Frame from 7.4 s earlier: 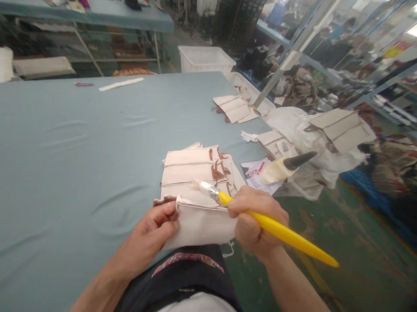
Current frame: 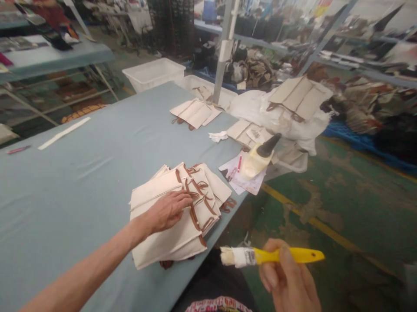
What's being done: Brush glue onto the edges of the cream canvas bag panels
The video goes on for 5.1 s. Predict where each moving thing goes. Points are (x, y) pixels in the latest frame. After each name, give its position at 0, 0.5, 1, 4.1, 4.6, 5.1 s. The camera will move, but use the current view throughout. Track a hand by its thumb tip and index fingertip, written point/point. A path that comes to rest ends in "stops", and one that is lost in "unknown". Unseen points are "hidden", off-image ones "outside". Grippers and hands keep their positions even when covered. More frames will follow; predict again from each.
yellow-handled glue brush: (270, 257) (294, 262) (246, 274) (261, 182) (268, 192) (282, 200)
cream canvas bag with brown trim: (166, 225) (167, 230) (141, 232) hidden hidden hidden
left hand: (178, 209)/(192, 206) (169, 191)/(170, 197) (131, 198)/(139, 199) unknown
right hand: (282, 242)/(264, 251) (306, 252)/(282, 254) (257, 263)/(241, 264) (260, 180)/(255, 180) (265, 190)/(259, 188) (278, 195)/(274, 196)

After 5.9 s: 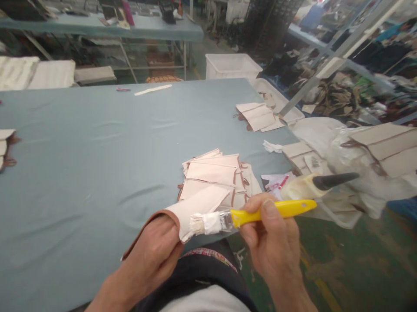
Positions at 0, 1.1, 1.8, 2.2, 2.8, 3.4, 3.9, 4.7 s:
yellow-handled glue brush: (253, 216) (248, 225) (279, 235) (273, 263) (285, 219) (314, 257) (280, 248) (255, 248)
cream canvas bag with brown trim: (186, 217) (198, 215) (201, 223) (202, 223) (210, 231) (220, 250) (218, 244) (215, 242)
left hand: (175, 233)/(189, 244) (189, 234)/(201, 251) (198, 243)/(205, 261) (196, 245)/(204, 262) (198, 226)/(194, 211) (210, 230)/(202, 229) (215, 227)/(207, 224) (214, 223)/(204, 219)
right hand: (263, 196)/(243, 214) (258, 202)/(241, 224) (280, 213)/(268, 228) (285, 236)/(259, 254) (311, 204)/(267, 212) (288, 253)/(260, 238) (267, 260)/(247, 246) (252, 266)/(235, 249)

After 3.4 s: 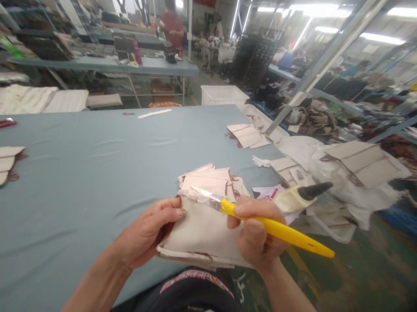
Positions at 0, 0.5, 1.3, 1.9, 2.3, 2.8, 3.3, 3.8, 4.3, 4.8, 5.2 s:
yellow-handled glue brush: (255, 220) (238, 219) (223, 221) (235, 188) (225, 180) (245, 235) (253, 228) (246, 210) (239, 229) (236, 218) (239, 215)
cream canvas bag with brown trim: (202, 232) (202, 230) (200, 232) (209, 215) (204, 215) (199, 231) (200, 234) (203, 226) (201, 239) (204, 231) (201, 227)
left hand: (194, 213)/(190, 221) (198, 213)/(194, 218) (199, 213)/(193, 216) (193, 225)/(199, 225) (194, 230)/(199, 237) (191, 236)/(197, 247) (191, 227)/(195, 232) (203, 217)/(205, 216) (208, 218)/(209, 214) (207, 209)/(207, 210) (206, 219)/(205, 219)
right hand: (239, 218)/(226, 215) (228, 225)/(218, 222) (219, 231)/(210, 225) (225, 185)/(218, 184) (221, 176)/(216, 177) (235, 232)/(223, 234) (252, 219)/(234, 228) (238, 207)/(225, 208) (233, 224)/(223, 225) (230, 220)/(219, 217) (235, 211)/(226, 212)

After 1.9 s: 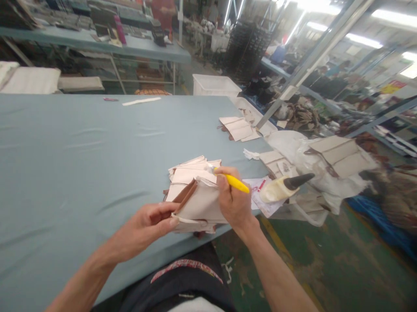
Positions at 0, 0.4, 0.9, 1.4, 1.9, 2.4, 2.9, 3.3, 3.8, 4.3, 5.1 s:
yellow-handled glue brush: (228, 179) (218, 171) (237, 224) (245, 217) (239, 200) (232, 218) (229, 208) (232, 205) (234, 185) (219, 172) hidden
cream canvas bag with brown trim: (201, 206) (196, 207) (190, 223) (192, 226) (195, 218) (192, 230) (195, 222) (193, 219) (197, 214) (193, 209) (191, 218)
left hand: (185, 216)/(190, 217) (185, 222)/(191, 228) (182, 228)/(188, 238) (182, 219)/(186, 223) (194, 208)/(197, 208) (201, 209)/(200, 205) (199, 200)/(199, 202) (198, 210)/(196, 210) (198, 211)/(193, 207) (180, 218)/(183, 220) (178, 220)/(186, 229)
right hand: (218, 176)/(211, 175) (214, 167)/(209, 168) (227, 222)/(215, 224) (245, 209)/(227, 218) (231, 197)/(217, 199) (227, 214)/(216, 215) (224, 210)/(212, 208) (228, 202)/(218, 203) (227, 187)/(220, 181) (214, 168)/(207, 168) unknown

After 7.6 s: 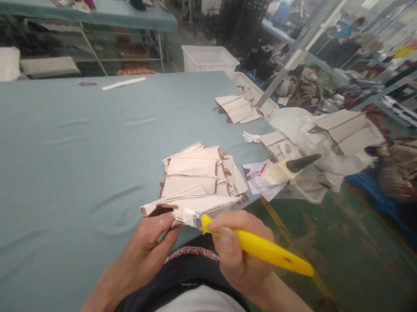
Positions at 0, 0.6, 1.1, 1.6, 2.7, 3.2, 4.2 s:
yellow-handled glue brush: (235, 237) (256, 226) (263, 229) (236, 204) (298, 218) (271, 206) (294, 197)
cream canvas bag with brown trim: (194, 208) (195, 213) (200, 202) (194, 209) (205, 203) (203, 195) (211, 211)
left hand: (178, 224)/(184, 237) (184, 221)/(193, 232) (186, 218)/(183, 221) (192, 205)/(194, 207) (194, 202)/(197, 202) (188, 217)/(197, 232) (198, 213)/(199, 210)
right hand: (227, 230)/(214, 236) (237, 222)/(220, 225) (246, 220)/(222, 226) (223, 202)/(209, 207) (279, 212)/(253, 210) (246, 196)/(237, 203) (279, 186)/(262, 193)

